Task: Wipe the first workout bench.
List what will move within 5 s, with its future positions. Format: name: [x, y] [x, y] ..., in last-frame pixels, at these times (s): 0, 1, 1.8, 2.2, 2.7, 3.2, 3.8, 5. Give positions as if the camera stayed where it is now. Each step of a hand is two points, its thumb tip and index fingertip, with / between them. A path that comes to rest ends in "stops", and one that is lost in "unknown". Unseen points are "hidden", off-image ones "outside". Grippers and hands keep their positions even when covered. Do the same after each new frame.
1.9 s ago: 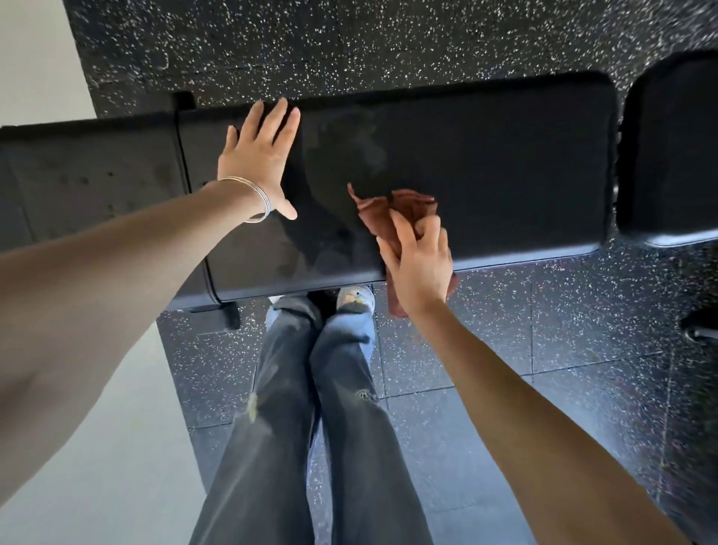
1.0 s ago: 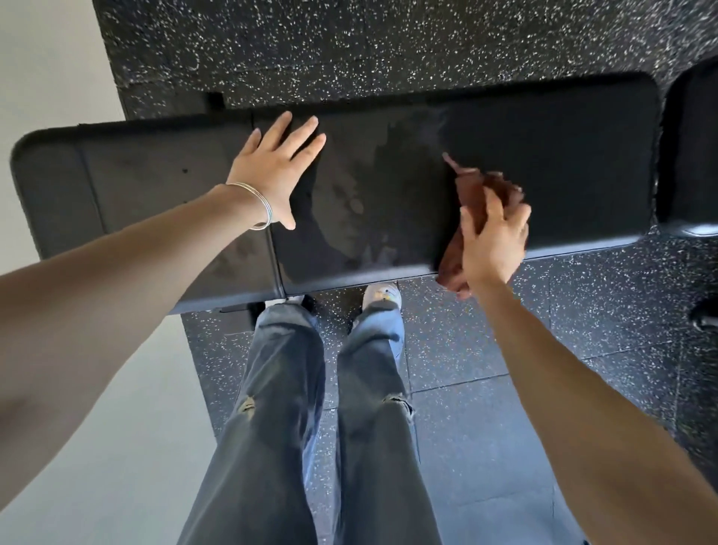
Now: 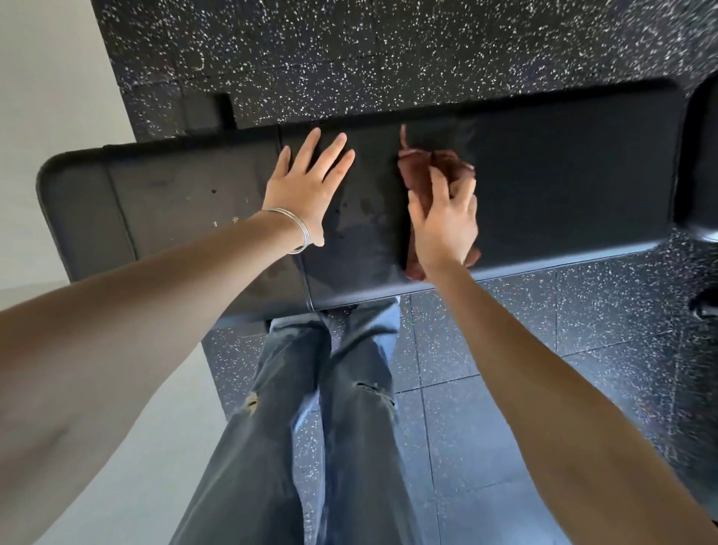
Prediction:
reddish-brown cleaning cloth: [432, 193] [463, 120] [339, 141] [319, 191] [317, 237] [308, 156] [358, 165] [421, 256]
left hand: [317, 240]/[347, 146] [311, 234]/[344, 147] [250, 242]/[247, 128] [249, 241]/[244, 128] [250, 240]/[245, 129] [252, 240]/[245, 128] [245, 237]/[253, 154] [260, 299]/[272, 203]
right hand: [414, 191]/[431, 170] [446, 109]/[466, 93] [319, 141]/[335, 118] [301, 200]/[312, 179] [301, 245]/[312, 229] [286, 155]/[302, 131] [336, 149]/[351, 120] [402, 257]/[419, 236]

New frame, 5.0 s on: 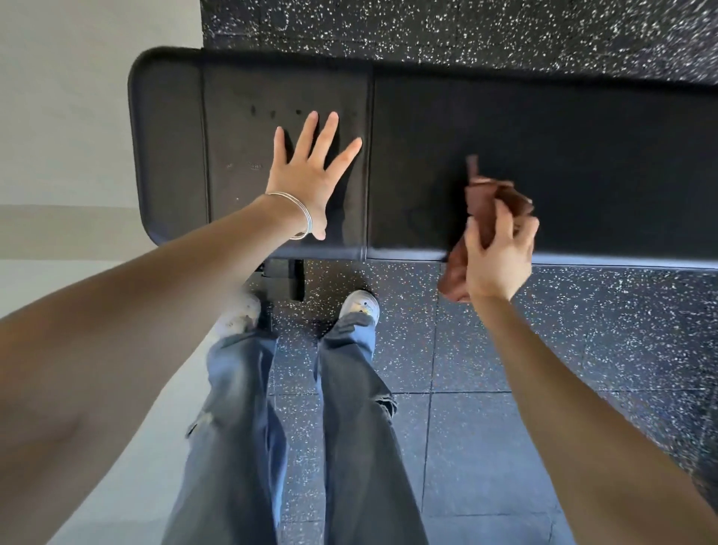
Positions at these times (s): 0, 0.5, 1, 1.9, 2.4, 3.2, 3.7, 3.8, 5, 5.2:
reddish-brown cleaning cloth: [488, 222] [374, 217] [350, 97] [356, 153] [340, 161] [274, 81] [297, 74] [259, 71] [232, 228] [243, 173]
left hand: [315, 235]/[352, 134] [294, 229]/[319, 130] [187, 194]/[204, 83] [189, 193]/[204, 79] [191, 195]/[206, 81] [189, 195]/[205, 82] [185, 192]/[202, 81] [185, 180]/[206, 76] [184, 210]/[167, 118] [184, 210]/[166, 115]
right hand: [469, 220]/[489, 203] [355, 217]/[376, 200] [338, 66]/[368, 53] [339, 142]/[366, 124] [322, 142]/[349, 132] [251, 63]/[273, 44] [277, 31]/[312, 38] [231, 31]/[269, 37] [217, 234]/[230, 217] [224, 178]/[235, 159]

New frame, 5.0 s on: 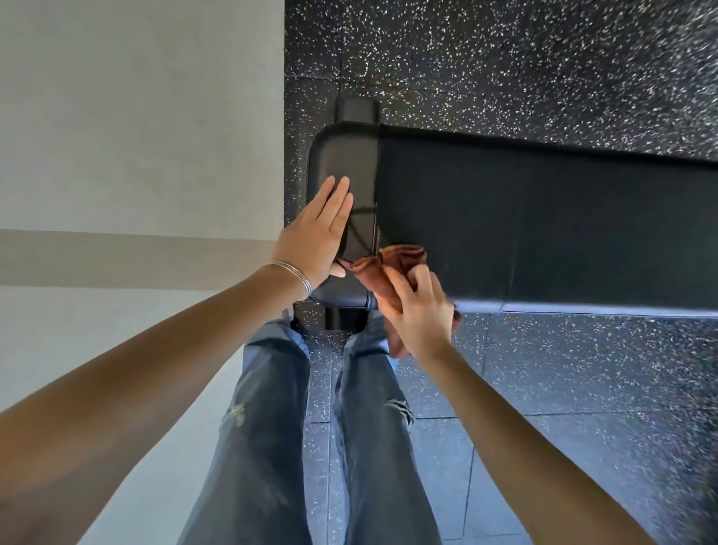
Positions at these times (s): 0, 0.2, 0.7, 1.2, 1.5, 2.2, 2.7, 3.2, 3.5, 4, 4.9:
reddish-brown cleaning cloth: [395, 287] [407, 237] [492, 255] [366, 268] [368, 168] [323, 155] [325, 273] [349, 283] [487, 288] [402, 316] outside
left hand: [345, 267]/[347, 186] [345, 268]/[348, 184] [342, 269]/[346, 188] [302, 241]/[305, 167] [298, 239]/[299, 173] [273, 243]/[278, 195] [269, 188]/[284, 146] [334, 167]/[347, 131] [376, 206]/[388, 162] [379, 256]/[396, 212] outside
right hand: [384, 293]/[388, 275] [389, 240]/[399, 223] [485, 239]/[509, 230] [345, 264]/[363, 249] [357, 147]/[379, 132] [301, 134]/[322, 119] [314, 282]/[315, 263] [344, 300]/[336, 278] [476, 288]/[493, 274] [398, 301]/[417, 288] outside

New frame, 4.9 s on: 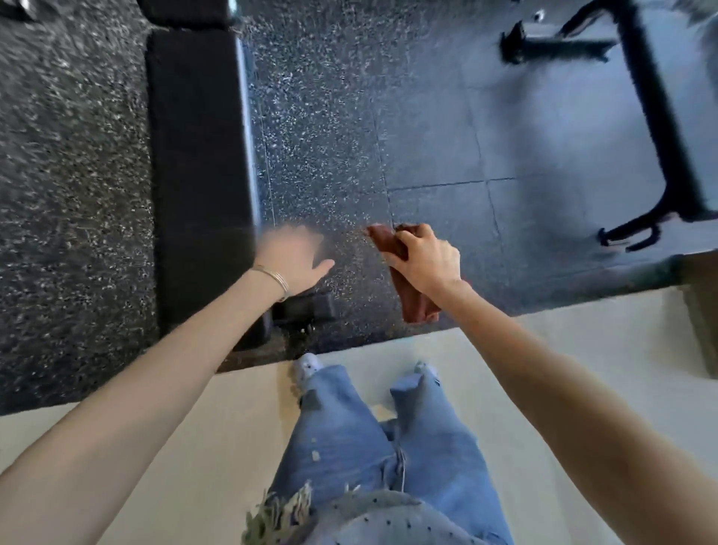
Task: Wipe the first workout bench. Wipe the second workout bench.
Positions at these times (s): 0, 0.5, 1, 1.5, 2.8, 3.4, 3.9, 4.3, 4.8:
reddish-brown cleaning cloth: [408, 270] [620, 326] outside outside outside outside outside outside outside
left hand: [333, 256]/[320, 231] [555, 283]/[539, 254] [689, 308]/[667, 280] outside/[717, 237] outside outside outside [713, 170]/outside [715, 167]/outside
right hand: [383, 254]/[396, 235] [607, 295]/[615, 285] outside outside outside outside outside outside outside

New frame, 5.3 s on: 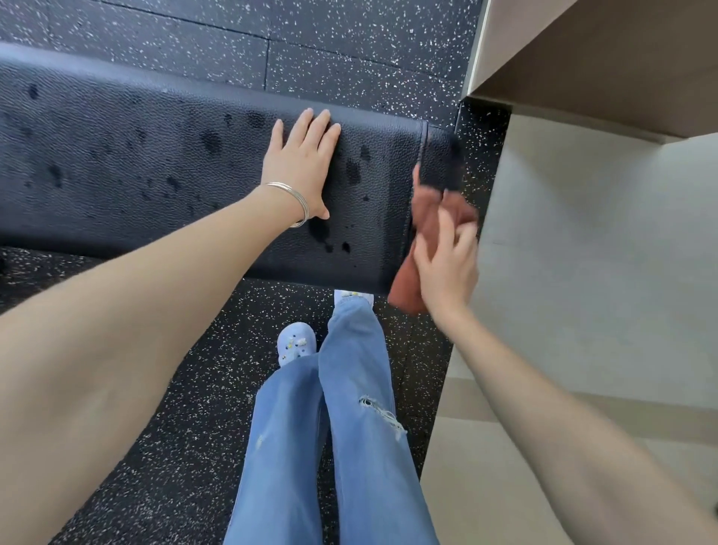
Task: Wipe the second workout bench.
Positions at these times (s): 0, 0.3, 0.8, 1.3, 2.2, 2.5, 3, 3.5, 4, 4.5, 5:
reddish-brown cleaning cloth: [432, 242] [423, 220] [413, 232] [393, 136] [319, 144] [392, 162] [370, 215] [356, 247] [308, 231] [277, 207] [283, 147]
left hand: [324, 216]/[331, 119] [324, 216]/[331, 119] [324, 216]/[330, 120] [307, 195]/[311, 103] [239, 185]/[233, 83] [245, 197]/[238, 95] [246, 196]/[236, 93] [245, 197]/[237, 94] [246, 195]/[239, 94] [167, 172]/[167, 71] [155, 179]/[165, 76]
right hand: [419, 240]/[442, 212] [414, 215]/[431, 189] [402, 240]/[418, 213] [381, 101]/[405, 85] [298, 139]/[320, 121] [379, 138]/[410, 137] [353, 212]/[366, 191] [344, 260]/[344, 231] [286, 231]/[307, 211] [256, 200]/[281, 186] [263, 126]/[298, 115]

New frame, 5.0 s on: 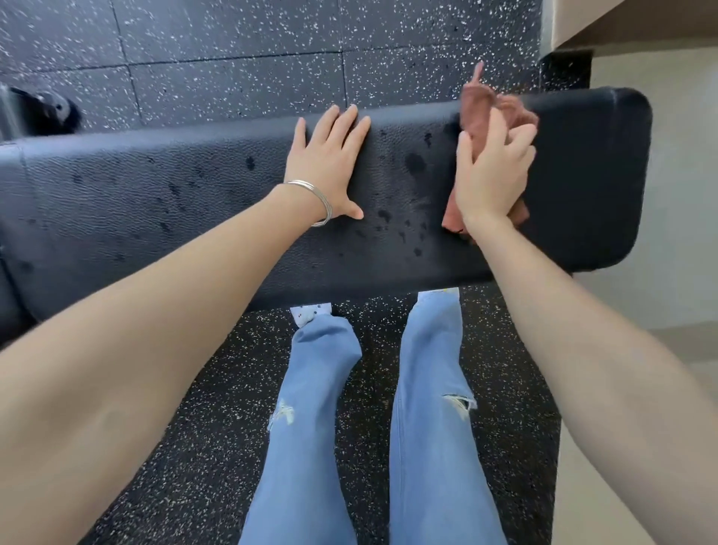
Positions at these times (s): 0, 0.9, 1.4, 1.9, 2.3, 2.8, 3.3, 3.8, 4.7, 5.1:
reddish-brown cleaning cloth: [485, 152] [506, 123] [439, 130] [413, 129] [417, 137] [415, 141] [345, 213] [353, 219] [358, 251] [336, 214]
left hand: [360, 216]/[364, 113] [330, 212]/[342, 109] [329, 211]/[341, 107] [330, 210]/[339, 109] [264, 216]/[245, 111] [256, 224]/[237, 117] stops
right hand: [467, 136]/[493, 116] [500, 84]/[523, 85] [408, 102]/[424, 98] [391, 119]/[410, 109] [398, 119]/[422, 112] [401, 121]/[426, 112] [332, 225]/[337, 195] [335, 223]/[349, 197] [348, 260]/[349, 228] [319, 218]/[334, 190]

